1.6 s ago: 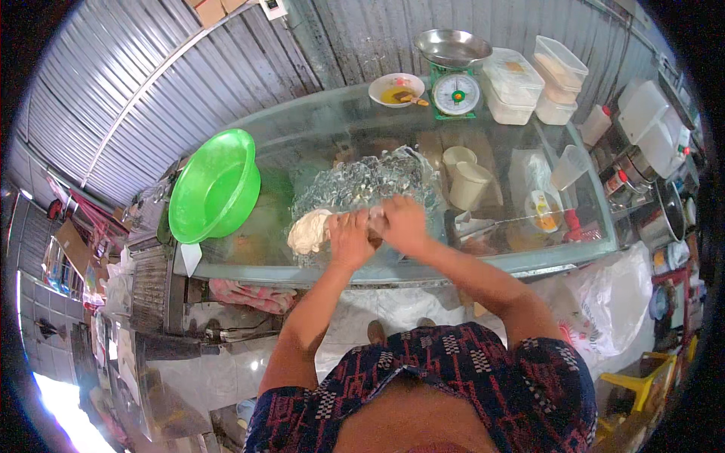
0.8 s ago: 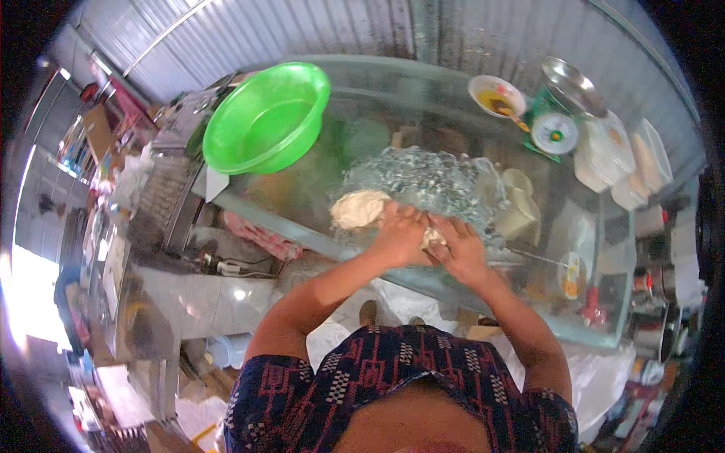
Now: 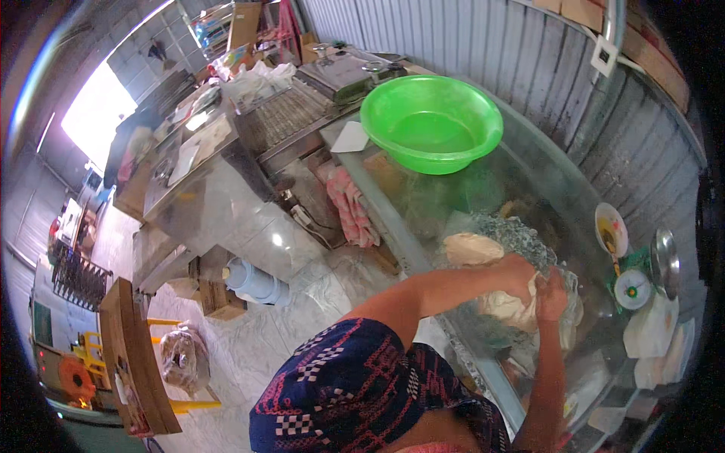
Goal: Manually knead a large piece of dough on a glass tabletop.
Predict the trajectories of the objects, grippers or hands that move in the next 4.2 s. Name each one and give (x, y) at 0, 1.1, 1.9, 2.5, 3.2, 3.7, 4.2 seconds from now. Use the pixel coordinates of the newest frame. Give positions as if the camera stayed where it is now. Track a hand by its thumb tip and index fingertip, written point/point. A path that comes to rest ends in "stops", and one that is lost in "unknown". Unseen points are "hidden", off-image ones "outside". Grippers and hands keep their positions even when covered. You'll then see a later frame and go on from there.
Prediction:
large piece of pale dough: (498, 285) (492, 277) (497, 288) (494, 290) (503, 296) (499, 301) (493, 288)
left hand: (520, 304)/(516, 283) (485, 283)/(501, 269) (471, 262)/(477, 242) (488, 238)/(478, 236) (478, 244)/(484, 238) (459, 259)/(460, 252) (488, 218)/(482, 215)
right hand: (539, 279)/(546, 273) (494, 297)/(511, 277) (469, 289)/(495, 250) (475, 274)/(487, 259) (467, 276)/(492, 247) (447, 283)/(472, 256) (477, 236)/(490, 240)

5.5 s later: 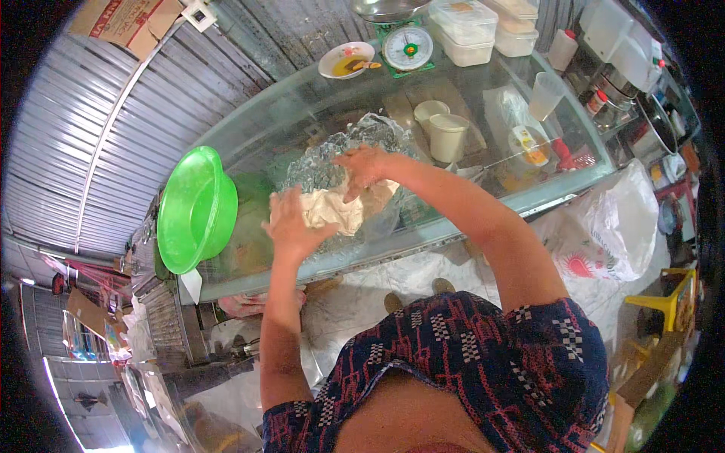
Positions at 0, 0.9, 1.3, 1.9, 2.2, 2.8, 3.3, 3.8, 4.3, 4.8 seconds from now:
large piece of pale dough: (338, 208) (313, 215) (331, 208) (332, 212) (331, 211) (337, 215) (331, 214) (329, 213) (334, 215) (338, 216)
left hand: (330, 227)/(295, 189) (357, 223)/(337, 190) (363, 228)/(339, 181) (354, 201)/(344, 178) (358, 201)/(343, 177) (350, 251)/(333, 210) (344, 238)/(332, 191) (340, 226)/(337, 191) (330, 236)/(328, 182) (334, 232)/(326, 195)
right hand: (353, 204)/(333, 160) (364, 209)/(352, 178) (363, 213)/(348, 185) (354, 173)/(352, 160) (356, 171)/(346, 156) (385, 241)/(365, 210) (393, 227)/(369, 181) (349, 252)/(381, 200) (343, 210)/(354, 178) (336, 216)/(353, 201)

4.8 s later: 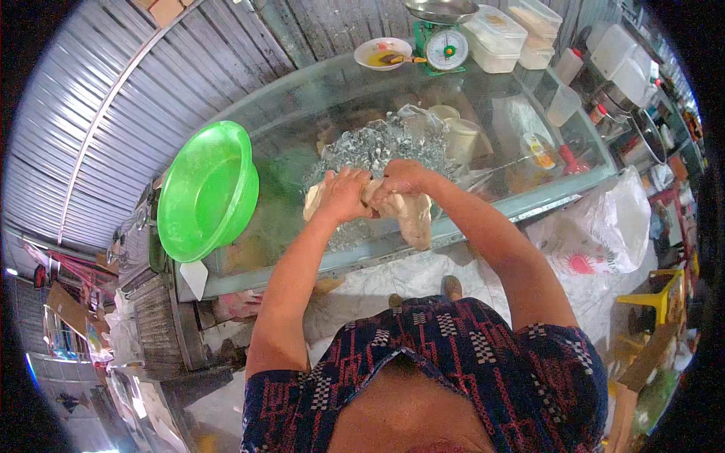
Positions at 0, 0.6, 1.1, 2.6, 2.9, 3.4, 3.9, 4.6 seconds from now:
large piece of pale dough: (379, 202) (372, 208) (380, 214) (351, 215) (351, 216) (344, 223) (346, 228) (346, 233)
left hand: (373, 218)/(366, 179) (361, 229)/(366, 184) (358, 230)/(371, 183) (322, 228)/(297, 208) (328, 218)/(307, 196) (319, 211)/(308, 198) (295, 198)/(296, 195) (313, 192)/(302, 198)
right hand: (380, 200)/(394, 188) (392, 258)/(390, 209) (402, 242)/(422, 201) (396, 188)/(393, 191) (387, 185)/(379, 192) (345, 197)/(361, 203) (347, 200)/(357, 198) (364, 208)/(367, 208)

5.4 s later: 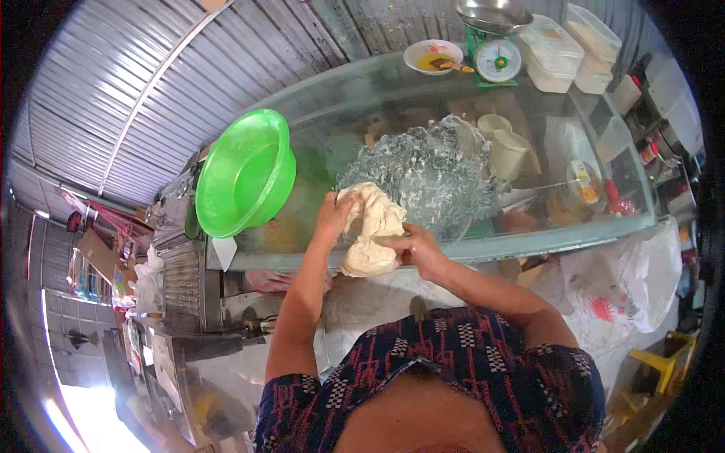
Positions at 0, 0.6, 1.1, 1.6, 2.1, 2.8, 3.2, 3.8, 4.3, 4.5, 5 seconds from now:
large piece of pale dough: (374, 229) (350, 226) (362, 224) (358, 222) (379, 204) (385, 185) (389, 177) (385, 172) (397, 177) stops
left hand: (351, 196)/(339, 195) (337, 226)/(330, 208) (370, 252)/(353, 209) (348, 244)/(345, 206) (365, 188)/(351, 175) (385, 198)/(365, 164) (386, 187)/(369, 170) (382, 169)/(365, 152) (390, 205)/(378, 179) (396, 205)/(373, 172) (423, 180)/(419, 131)
right hand: (383, 244)/(385, 230) (349, 209)/(355, 217) (414, 194)/(411, 203) (380, 190)/(373, 200) (350, 150)/(356, 171) (404, 199)/(393, 159) (396, 172)/(402, 155) (414, 181)/(403, 140) (433, 188)/(435, 153) (439, 169)/(434, 146) (440, 171)/(436, 131)

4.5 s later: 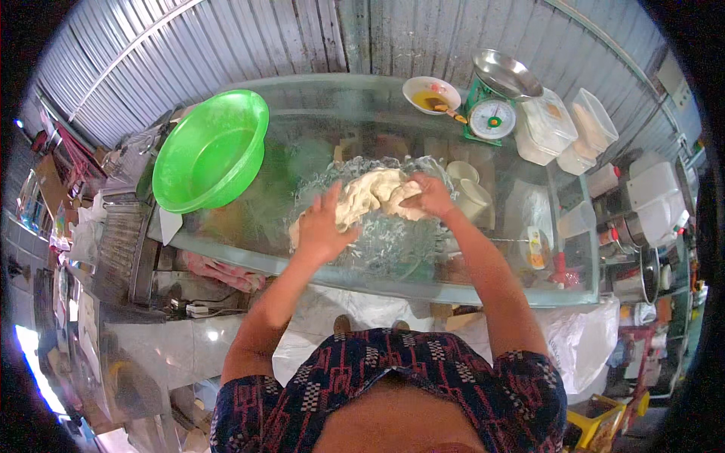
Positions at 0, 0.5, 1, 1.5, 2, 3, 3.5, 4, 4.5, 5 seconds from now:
large piece of pale dough: (362, 197) (365, 198) (371, 198) (375, 194) (373, 210) (367, 224) (366, 217) (366, 220) (364, 206) (369, 211)
left hand: (352, 228)/(340, 189) (385, 210)/(396, 162) (391, 203)/(390, 182) (395, 192)/(392, 165) (395, 253)/(408, 211) (397, 253)/(390, 214) (410, 214)/(396, 193) (406, 249)/(408, 202) (411, 199)/(395, 179) (395, 232)/(384, 190)
right hand: (403, 203)/(405, 180) (403, 206)/(411, 166) (406, 212)/(410, 177) (404, 188)/(413, 173) (411, 256)/(418, 216) (402, 240)/(403, 214) (404, 196)/(404, 186) (412, 238)/(414, 201) (409, 192)/(418, 186) (401, 221)/(398, 182)

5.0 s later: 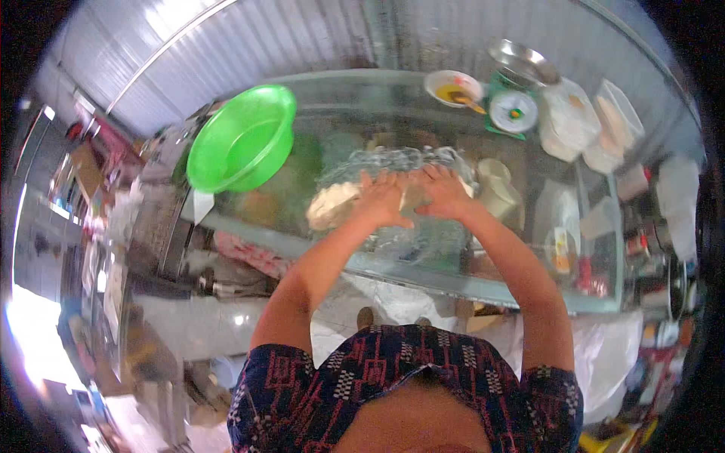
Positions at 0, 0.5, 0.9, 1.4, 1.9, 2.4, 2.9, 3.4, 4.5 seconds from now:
large piece of pale dough: (385, 198) (379, 199) (386, 192) (384, 186) (380, 210) (384, 203) (388, 196) (375, 211) (385, 200)
left hand: (410, 221)/(402, 179) (404, 206)/(396, 174) (402, 180)/(391, 161) (404, 191)/(388, 164) (392, 242)/(379, 198) (358, 211)/(350, 184) (358, 173)/(350, 172) (354, 244)/(341, 212) (327, 181)/(323, 180)
right hand: (416, 209)/(414, 170) (408, 204)/(403, 169) (402, 170)/(413, 161) (407, 183)/(411, 158) (410, 236)/(405, 205) (356, 206)/(361, 187) (357, 164)/(371, 162) (365, 232)/(358, 204) (331, 175)/(342, 175)

